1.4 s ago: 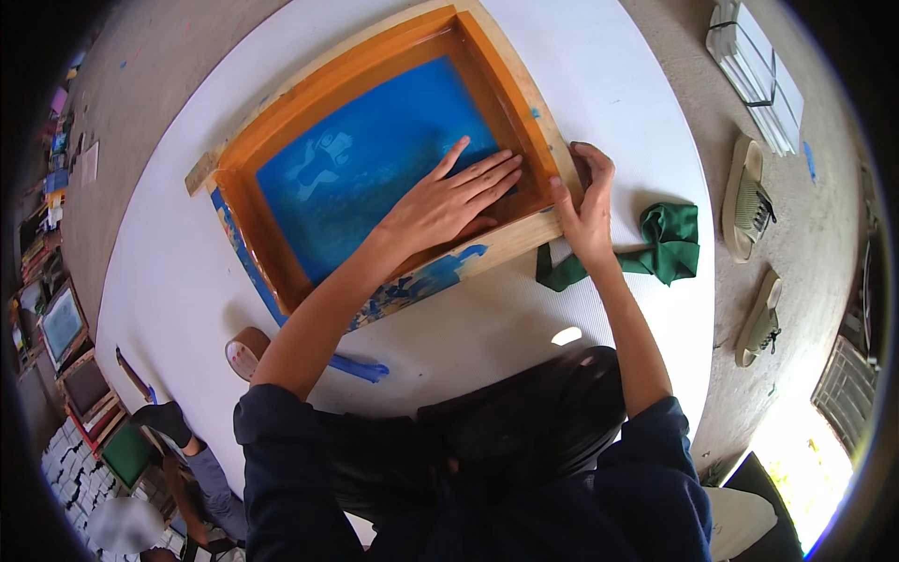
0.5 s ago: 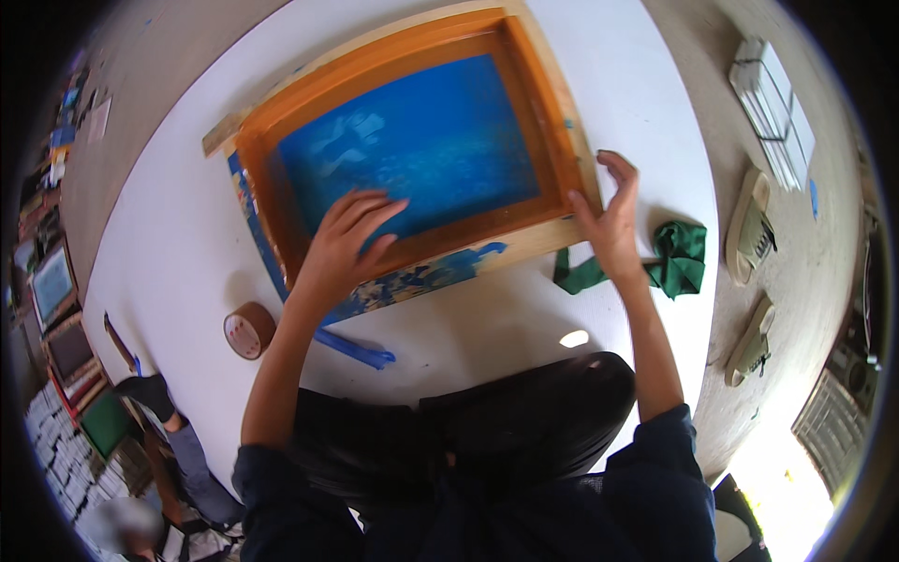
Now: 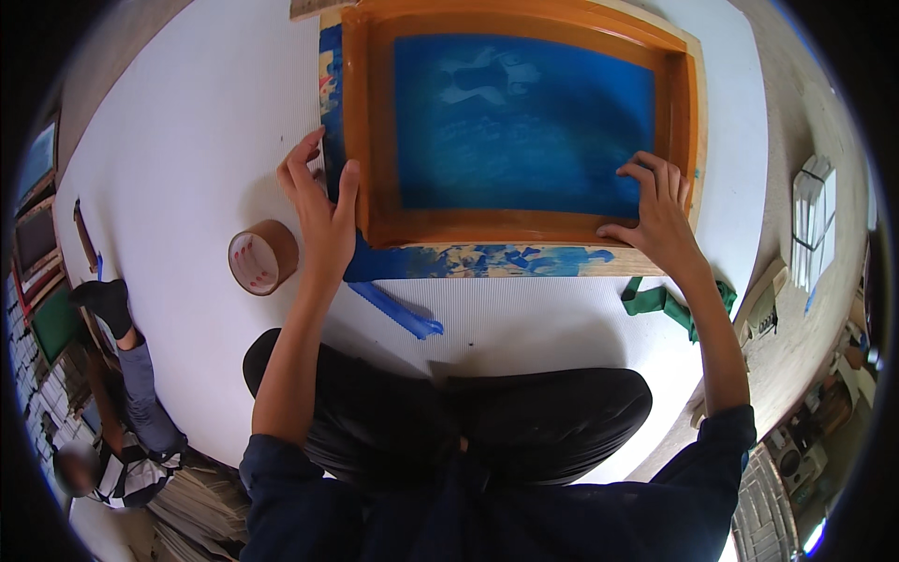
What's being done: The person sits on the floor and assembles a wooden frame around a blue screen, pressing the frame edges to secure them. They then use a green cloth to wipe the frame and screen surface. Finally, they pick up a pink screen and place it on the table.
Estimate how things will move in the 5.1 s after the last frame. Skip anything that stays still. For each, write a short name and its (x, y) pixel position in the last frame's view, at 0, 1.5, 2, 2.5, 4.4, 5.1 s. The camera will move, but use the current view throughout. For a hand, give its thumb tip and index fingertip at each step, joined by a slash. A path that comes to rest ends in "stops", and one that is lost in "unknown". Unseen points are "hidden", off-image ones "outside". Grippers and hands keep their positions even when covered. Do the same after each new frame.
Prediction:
wooden frame with blue screen: (520, 129) (498, 117) (521, 129) (520, 137) stops
left hand: (355, 161)/(322, 132) (356, 166)/(331, 136) (469, 277)/(491, 225) (436, 279)/(440, 237) (479, 224)/(483, 216) (485, 223)/(485, 196)
right hand: (600, 228)/(622, 168) (436, 179)/(439, 120) (508, 278)/(506, 228) (614, 290)/(626, 251) (532, 228)/(526, 192) (533, 230)/(539, 184)

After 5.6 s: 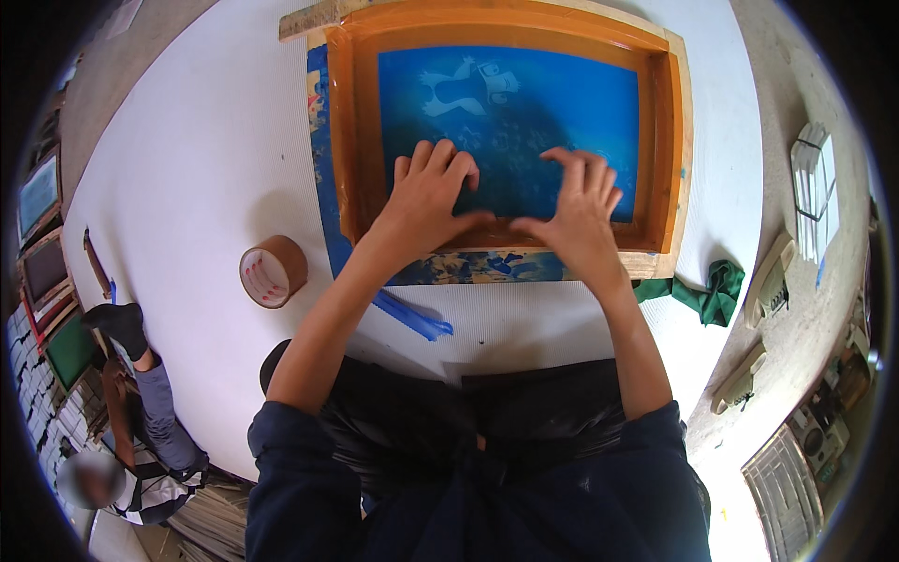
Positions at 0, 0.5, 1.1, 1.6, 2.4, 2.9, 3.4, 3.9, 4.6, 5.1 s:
wooden frame with blue screen: (506, 139) (505, 137) (507, 137) (507, 135) (510, 136) (511, 135) (511, 133) (508, 133) (512, 130) (525, 127)
left hand: (473, 215)/(466, 183) (478, 224)/(467, 180) (491, 210)/(469, 180) (516, 225)/(492, 167) (501, 220)/(489, 178) (503, 225)/(488, 178) (521, 211)/(492, 164) (517, 220)/(492, 168) (513, 209)/(492, 166) (580, 228)/(608, 158)
right hand: (521, 218)/(549, 155) (505, 214)/(529, 143) (525, 217)/(562, 146) (540, 231)/(576, 153) (523, 227)/(558, 141) (566, 213)/(609, 149) (560, 220)/(599, 146) (564, 220)/(605, 143) (602, 212)/(654, 152) (673, 199)/(691, 176)

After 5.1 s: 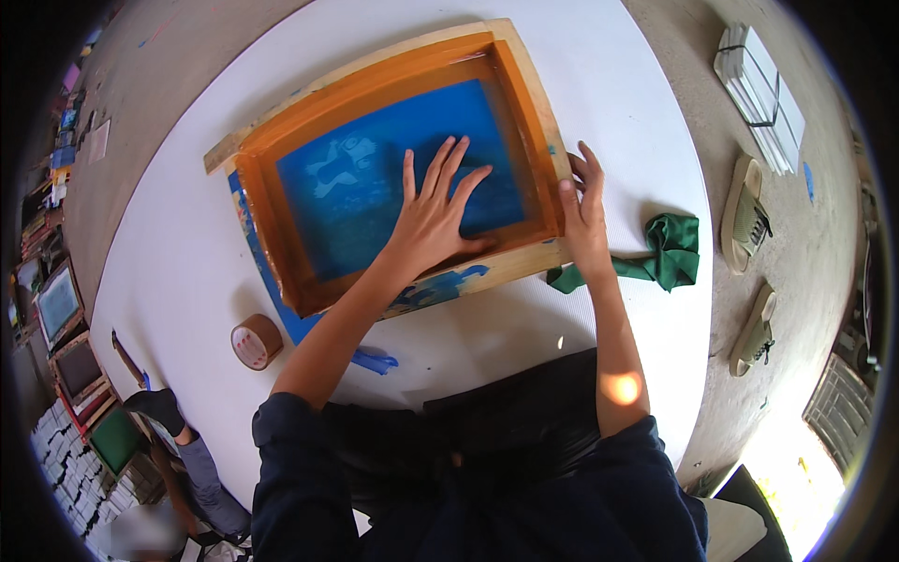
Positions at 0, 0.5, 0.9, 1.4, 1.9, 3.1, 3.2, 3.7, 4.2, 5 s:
wooden frame with blue screen: (399, 177) (401, 173) (400, 176) (390, 189) (354, 198) (345, 196) (346, 196) (351, 195) stops
left hand: (490, 242)/(484, 170) (518, 223)/(503, 154) (519, 215)/(503, 158) (373, 323)/(366, 284) (314, 310)/(291, 287) (304, 283)/(291, 285) (304, 283)/(291, 284) (304, 282)/(290, 284) (305, 282)/(292, 282) (304, 289)/(290, 282)
right hand: (562, 179)/(582, 148) (552, 181)/(569, 151) (558, 184)/(571, 152) (461, 272)/(446, 242) (343, 325)/(316, 284) (335, 315)/(309, 271) (339, 320)/(311, 274) (340, 326)/(312, 295) (340, 335)/(310, 297) (332, 322)/(310, 278)

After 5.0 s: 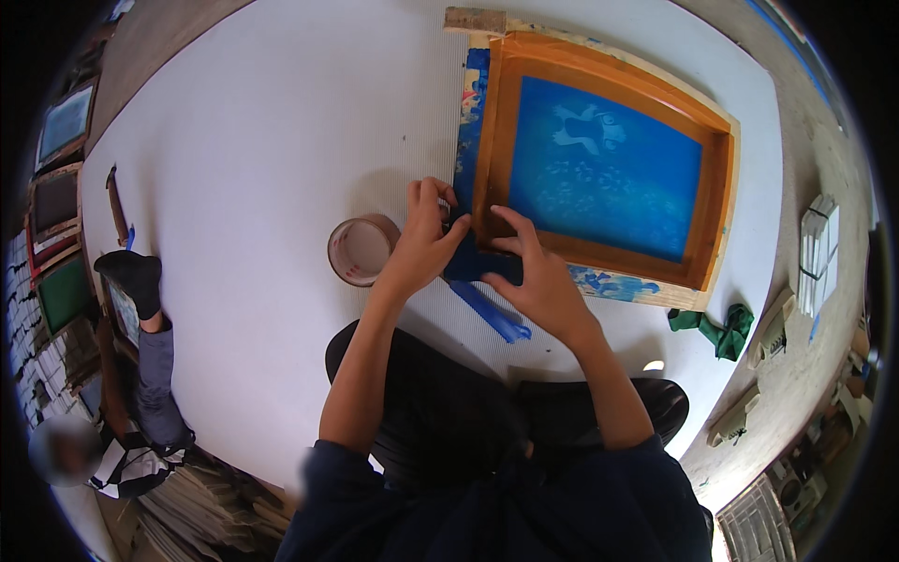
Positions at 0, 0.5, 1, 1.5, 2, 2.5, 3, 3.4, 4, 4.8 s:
left hand: (465, 217)/(449, 201) (463, 214)/(449, 199) (488, 237)/(457, 195) (468, 224)/(454, 183) (475, 221)/(450, 185) (489, 224)/(453, 185) (509, 247)/(498, 199) (510, 288)/(521, 250) (489, 291)/(487, 245) (487, 286)/(488, 252)
right hand: (497, 269)/(501, 212) (486, 267)/(495, 223) (562, 242)/(562, 216) (536, 240)/(538, 219) (495, 219)/(519, 177) (523, 229)/(547, 190) (558, 244)/(576, 216) (542, 299)/(548, 256) (540, 299)/(550, 262) (524, 297)/(534, 238)

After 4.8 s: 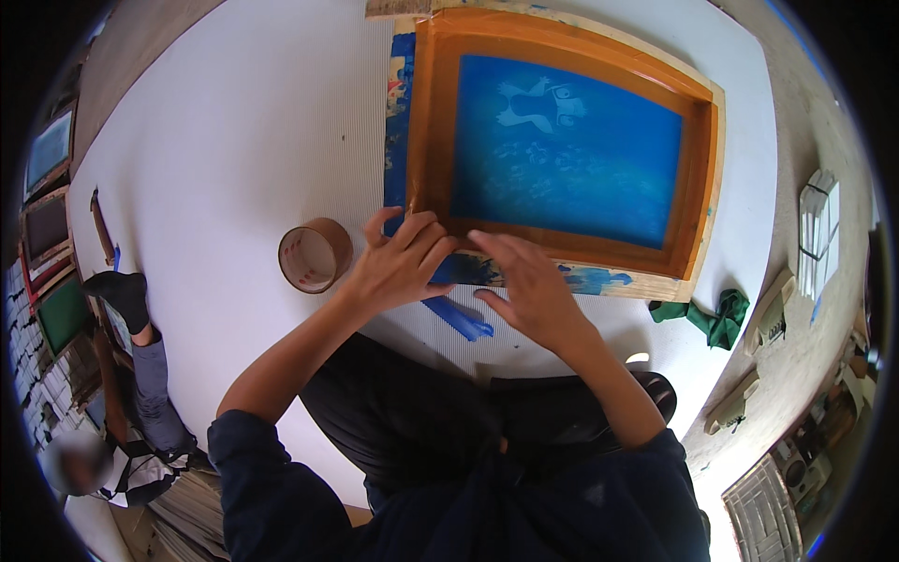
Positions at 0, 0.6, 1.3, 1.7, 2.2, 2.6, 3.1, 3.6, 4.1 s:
wooden frame with blue screen: (565, 152) (566, 155) (568, 151) (574, 148) (588, 155) (586, 156) (566, 145) (564, 156) (556, 197)
left hand: (446, 281)/(441, 247) (441, 279)/(440, 241) (518, 285)/(530, 250) (579, 290)/(596, 256) (641, 300)/(656, 271) (650, 291)/(667, 270) (567, 267)/(575, 241) (563, 269)/(555, 245) (526, 270)/(520, 243)
right hand: (482, 293)/(482, 231) (574, 299)/(609, 228) (613, 300)/(640, 248) (704, 265)/(727, 245) (678, 261)/(702, 237) (678, 249)/(697, 227) (644, 236)/(695, 206) (658, 235)/(702, 220) (564, 277)/(614, 216)

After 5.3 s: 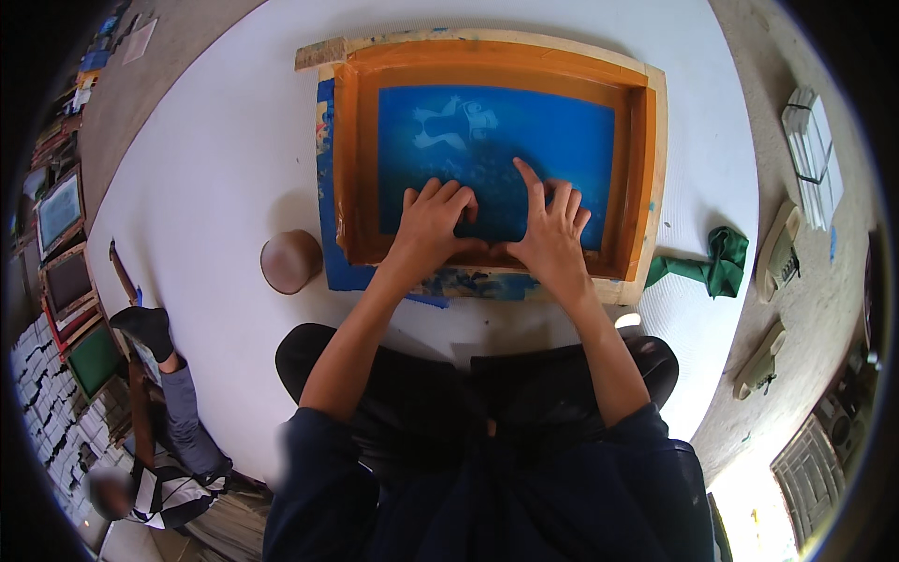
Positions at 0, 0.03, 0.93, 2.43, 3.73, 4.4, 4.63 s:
wooden frame with blue screen: (494, 169) (494, 170) (498, 167) (492, 160) (498, 156) (487, 150) (501, 147)
left hand: (480, 246)/(467, 218) (479, 245)/(467, 218) (483, 236)/(469, 214) (564, 250)/(588, 172) (573, 224)/(583, 175) (412, 233)/(330, 232) (439, 222)/(347, 197)
right hand: (509, 243)/(523, 165) (508, 240)/(526, 163) (511, 218)/(534, 161) (627, 218)/(642, 205) (629, 218)/(640, 208) (669, 244)/(678, 239) (686, 238)/(694, 230)

